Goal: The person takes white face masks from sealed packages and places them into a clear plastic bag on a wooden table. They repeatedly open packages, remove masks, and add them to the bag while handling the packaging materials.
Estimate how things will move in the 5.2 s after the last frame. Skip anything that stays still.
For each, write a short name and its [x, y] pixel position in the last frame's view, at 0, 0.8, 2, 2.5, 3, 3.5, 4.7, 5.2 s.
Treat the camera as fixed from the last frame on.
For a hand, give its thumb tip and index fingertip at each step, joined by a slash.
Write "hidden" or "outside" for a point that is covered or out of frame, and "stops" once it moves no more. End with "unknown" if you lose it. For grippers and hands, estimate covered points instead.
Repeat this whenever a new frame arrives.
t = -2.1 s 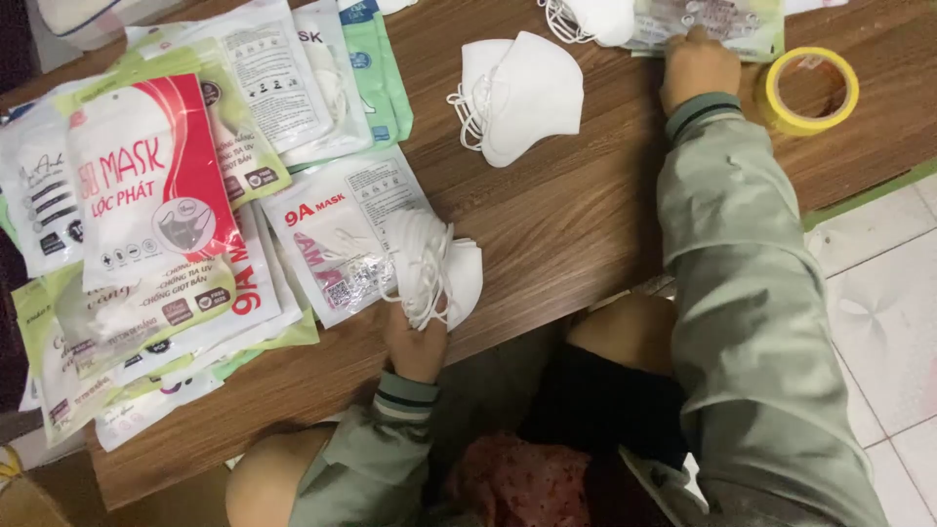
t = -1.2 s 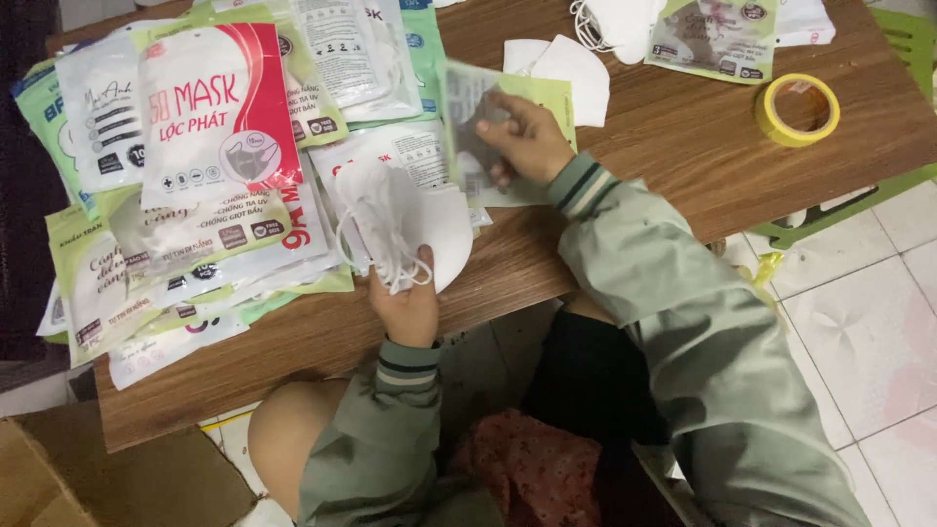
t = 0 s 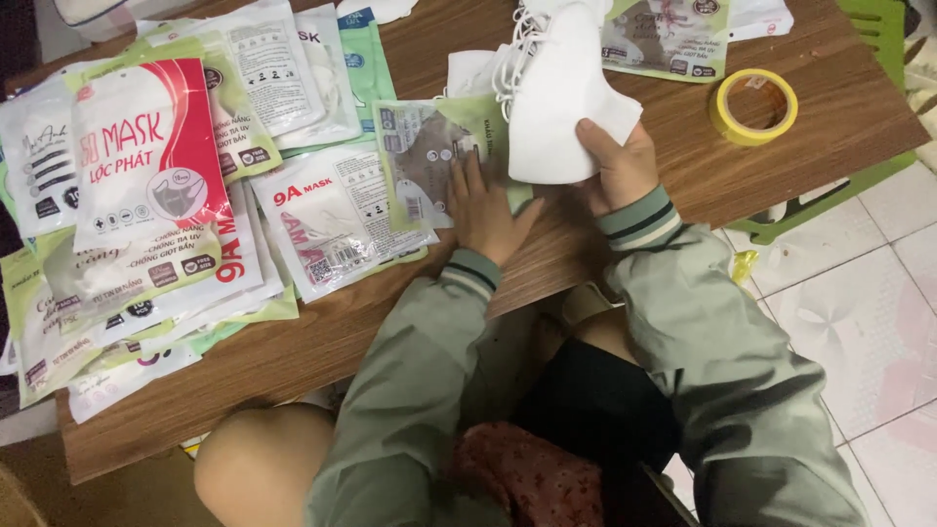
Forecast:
stack of white face masks: [564, 100] [568, 97] [562, 97] [562, 97] [561, 97] [562, 96] [419, 297] [396, 309]
green and clear plastic mask bag: [447, 158] [466, 187] [469, 186] [472, 186] [471, 180] [481, 182] [377, 189] [418, 220]
left hand: [540, 201]/[497, 167] [495, 268]/[494, 205] [546, 244]/[524, 195] [533, 246]/[529, 201] [519, 236]/[523, 206] [512, 224]/[501, 213] [312, 214]/[327, 204] [386, 253]/[390, 240]
right hand: [578, 116]/[590, 98] [588, 114]/[607, 83] [577, 115]/[592, 87] [578, 114]/[592, 88] [576, 114]/[591, 86] [577, 114]/[593, 84] [449, 278]/[419, 264] [424, 299]/[399, 285]

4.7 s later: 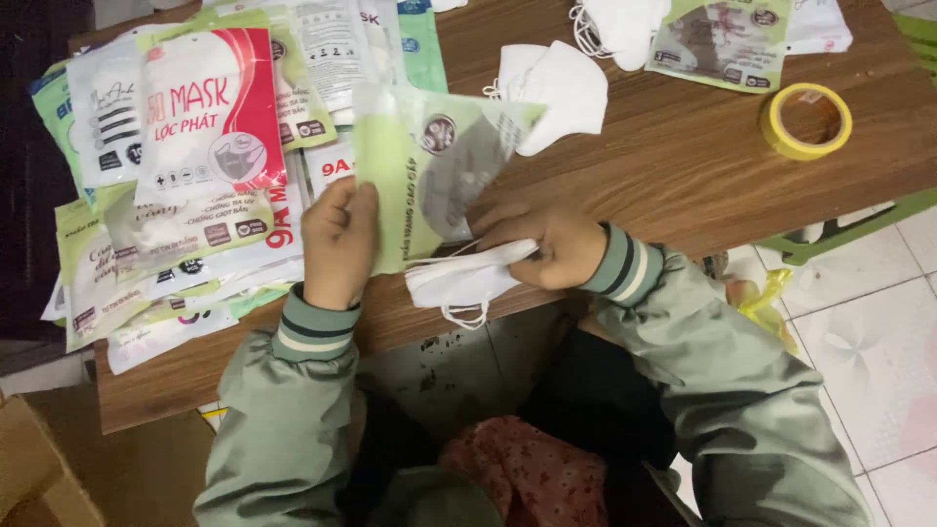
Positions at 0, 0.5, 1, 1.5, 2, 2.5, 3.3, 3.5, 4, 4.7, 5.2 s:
stack of white face masks: [466, 278] [438, 290] [432, 283] [423, 291] [425, 292] [439, 263] [465, 240] [464, 241] [465, 235] [456, 234] [424, 206]
green and clear plastic mask bag: [436, 168] [475, 203] [438, 205] [415, 207] [380, 201] [383, 178] [390, 192] [384, 196] [382, 190] [392, 195] [428, 197]
left hand: [364, 191]/[379, 182] [431, 235]/[436, 223] [428, 238]/[439, 235] [434, 243]/[442, 234] [369, 217]/[365, 197] [378, 226]/[378, 192] [423, 225]/[433, 200] [422, 224]/[434, 198] [428, 222]/[422, 187] [438, 231]/[431, 195] [484, 251]/[468, 213]
right hand: [496, 262]/[468, 247] [467, 282]/[443, 267] [455, 270]/[431, 258] [453, 280]/[429, 268] [449, 279]/[443, 271] [471, 248]/[460, 220] [466, 216]/[463, 189] [453, 215]/[454, 190] [454, 211]/[448, 194] [439, 234]/[439, 193] [457, 216]/[460, 189]

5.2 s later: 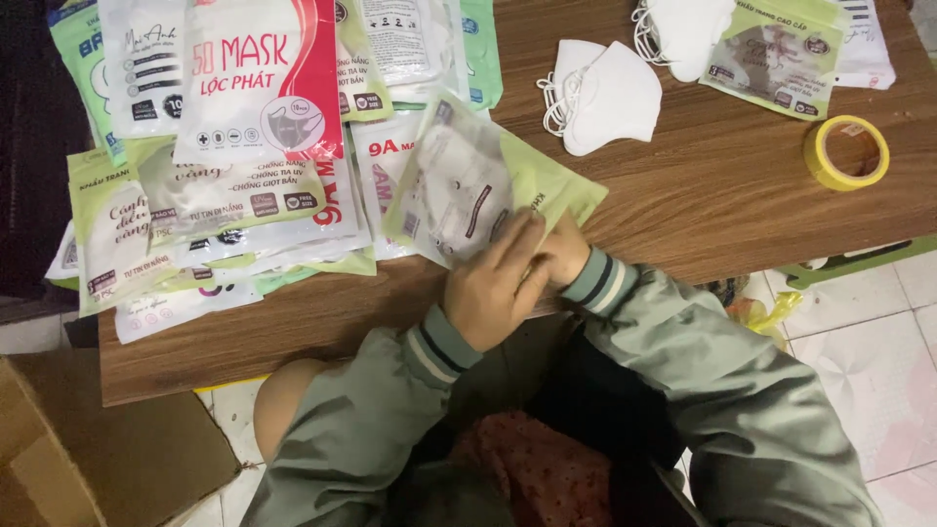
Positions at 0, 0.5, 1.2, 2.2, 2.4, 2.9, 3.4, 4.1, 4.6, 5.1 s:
stack of white face masks: [468, 198] [486, 240] hidden hidden hidden hidden hidden hidden hidden hidden
green and clear plastic mask bag: [486, 190] [491, 240] [190, 72] [222, 94] stops
white folded face mask: [612, 97] [612, 97] [612, 97] [587, 143] [581, 151] [579, 151] [517, 221] [484, 220] [474, 212] [467, 207]
white folded face mask: hidden hidden hidden hidden hidden hidden [594, 146] [573, 158] [573, 153] [542, 238]
left hand: [551, 256]/[543, 215] [459, 241]/[451, 194] [247, 175]/[228, 80] [472, 221]/[458, 193] [470, 223]/[463, 195] [480, 225]/[474, 203] [486, 211]/[481, 183] [448, 195]/[451, 174] [436, 188]/[440, 174] [424, 180]/[432, 173]
right hand: [504, 213]/[508, 185] [554, 170]/[546, 167] [561, 156]/[545, 169] [569, 164]/[573, 157] [575, 140]/[601, 94] [591, 133]/[608, 87] [505, 203]/[500, 190] [566, 157]/[606, 100] [597, 110]/[599, 101] [525, 193]/[519, 181]

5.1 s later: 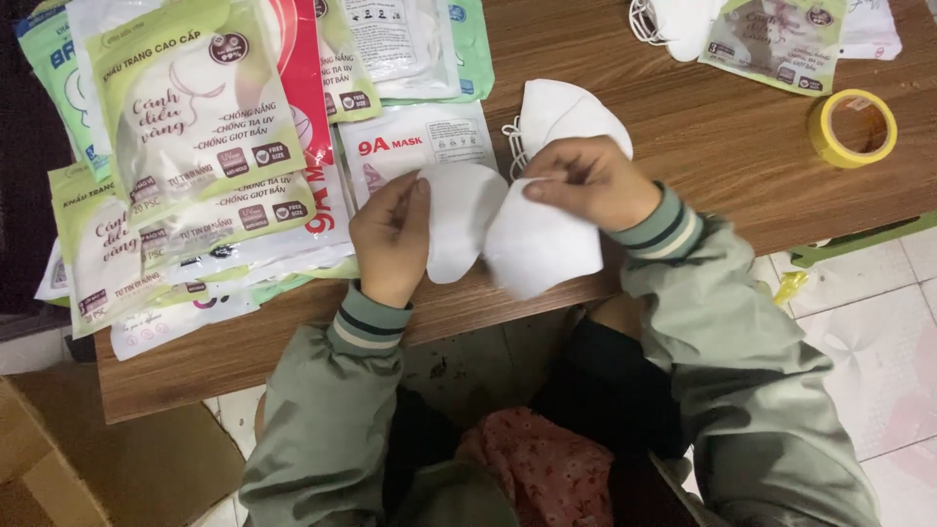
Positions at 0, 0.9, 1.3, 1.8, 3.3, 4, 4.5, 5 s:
white folded face mask: [539, 242] [501, 255] [491, 251] [451, 216] hidden hidden hidden hidden
white folded face mask: [589, 123] [589, 123] [589, 123] [568, 150] [491, 254] [457, 222] [458, 223] [438, 213]
white folded face mask: hidden hidden hidden hidden [560, 119] [550, 137] [553, 134] [551, 142]
left hand: [414, 182]/[422, 174] [467, 199]/[474, 194] [463, 203]/[470, 197] [409, 184]/[418, 168] [466, 205]/[471, 201] [423, 191]/[428, 180] [416, 187]/[418, 170] [405, 181]/[410, 168]
right hand: [520, 192]/[513, 179] [480, 203]/[481, 189] [480, 196]/[482, 187] [563, 145]/[590, 82] [484, 213]/[487, 196] [548, 117]/[559, 103] [549, 134]/[569, 79] [576, 100]/[584, 93]

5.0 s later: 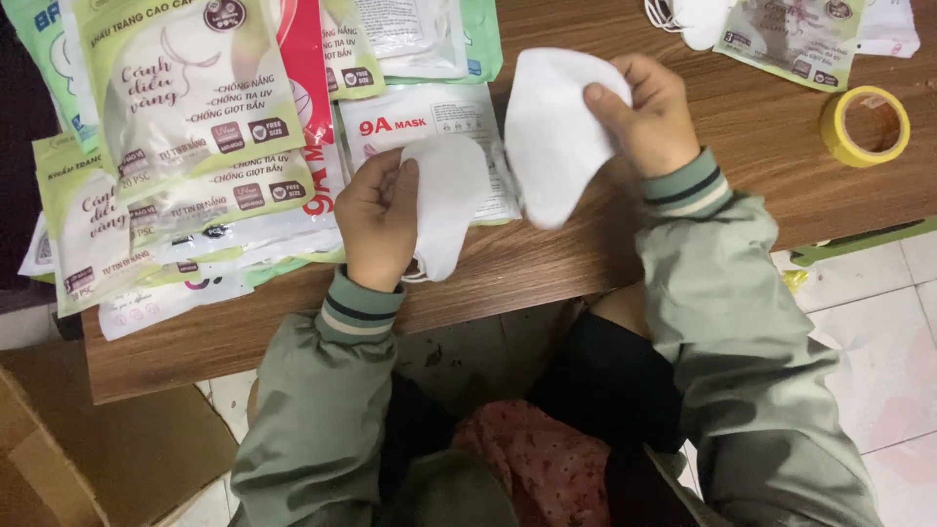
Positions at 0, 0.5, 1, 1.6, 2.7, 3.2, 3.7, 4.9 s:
white folded face mask: [559, 132] [478, 202] [469, 207] [477, 222] [451, 201] hidden hidden hidden
white folded face mask: hidden [572, 103] [572, 103] [572, 103] [558, 123] [472, 212] [462, 212] [464, 211]
white folded face mask: hidden hidden hidden hidden hidden [569, 110] [558, 126] [568, 118]
left hand: [408, 168]/[414, 154] [419, 166]/[423, 152] [431, 171]/[434, 155] [441, 189]/[459, 172] [433, 174]/[439, 161] [421, 165]/[435, 169] [422, 168]/[436, 175] [423, 168]/[436, 168]
right hand: [587, 89]/[596, 83] [490, 155]/[491, 151] [480, 167]/[486, 162] [511, 124]/[511, 116] [590, 78]/[598, 73] [480, 162]/[484, 157] [561, 123]/[595, 74] [563, 103]/[584, 65]

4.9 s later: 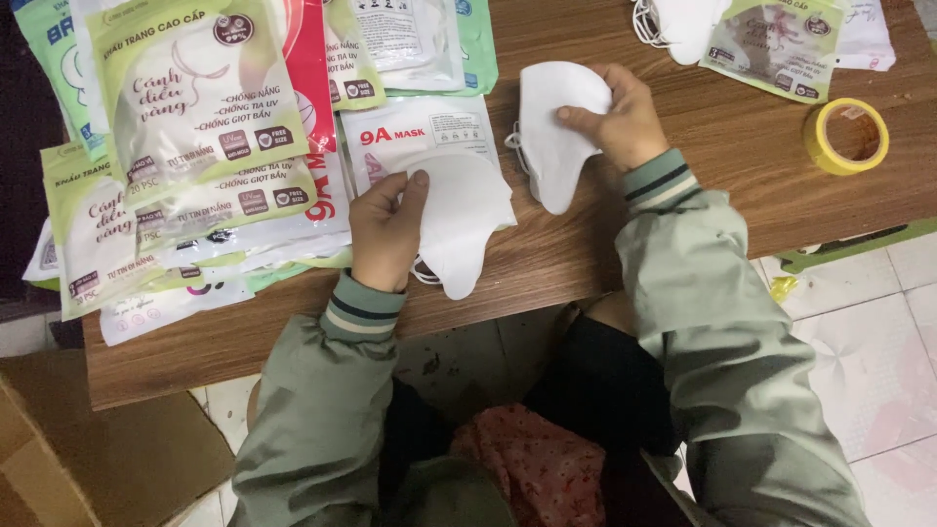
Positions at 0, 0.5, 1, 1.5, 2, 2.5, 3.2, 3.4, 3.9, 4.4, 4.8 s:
white folded face mask: [561, 129] [487, 207] [472, 219] [462, 214] [465, 215] [462, 215] hidden hidden hidden hidden hidden
white folded face mask: hidden [563, 120] [563, 120] [551, 139] [552, 140] [556, 106] [467, 222] [470, 226] [467, 223] [472, 215] [473, 218]
left hand: [422, 175]/[435, 176] [413, 172]/[430, 177] [423, 171]/[440, 176] [421, 177]/[435, 176] [422, 176]/[436, 179] [419, 175]/[433, 173] [417, 172]/[431, 171] [417, 172]/[434, 172] [427, 180]/[437, 179] [448, 193]/[413, 137] [441, 198]/[445, 181]
right hand: [556, 115]/[576, 79] [486, 165]/[489, 152] [472, 176]/[474, 173] [554, 131]/[578, 88] [555, 139]/[579, 97] [566, 106]/[585, 66] [473, 210]/[473, 180] [471, 215]/[470, 184] [462, 214]/[464, 176] [475, 192]/[475, 169] [494, 144]/[492, 138]

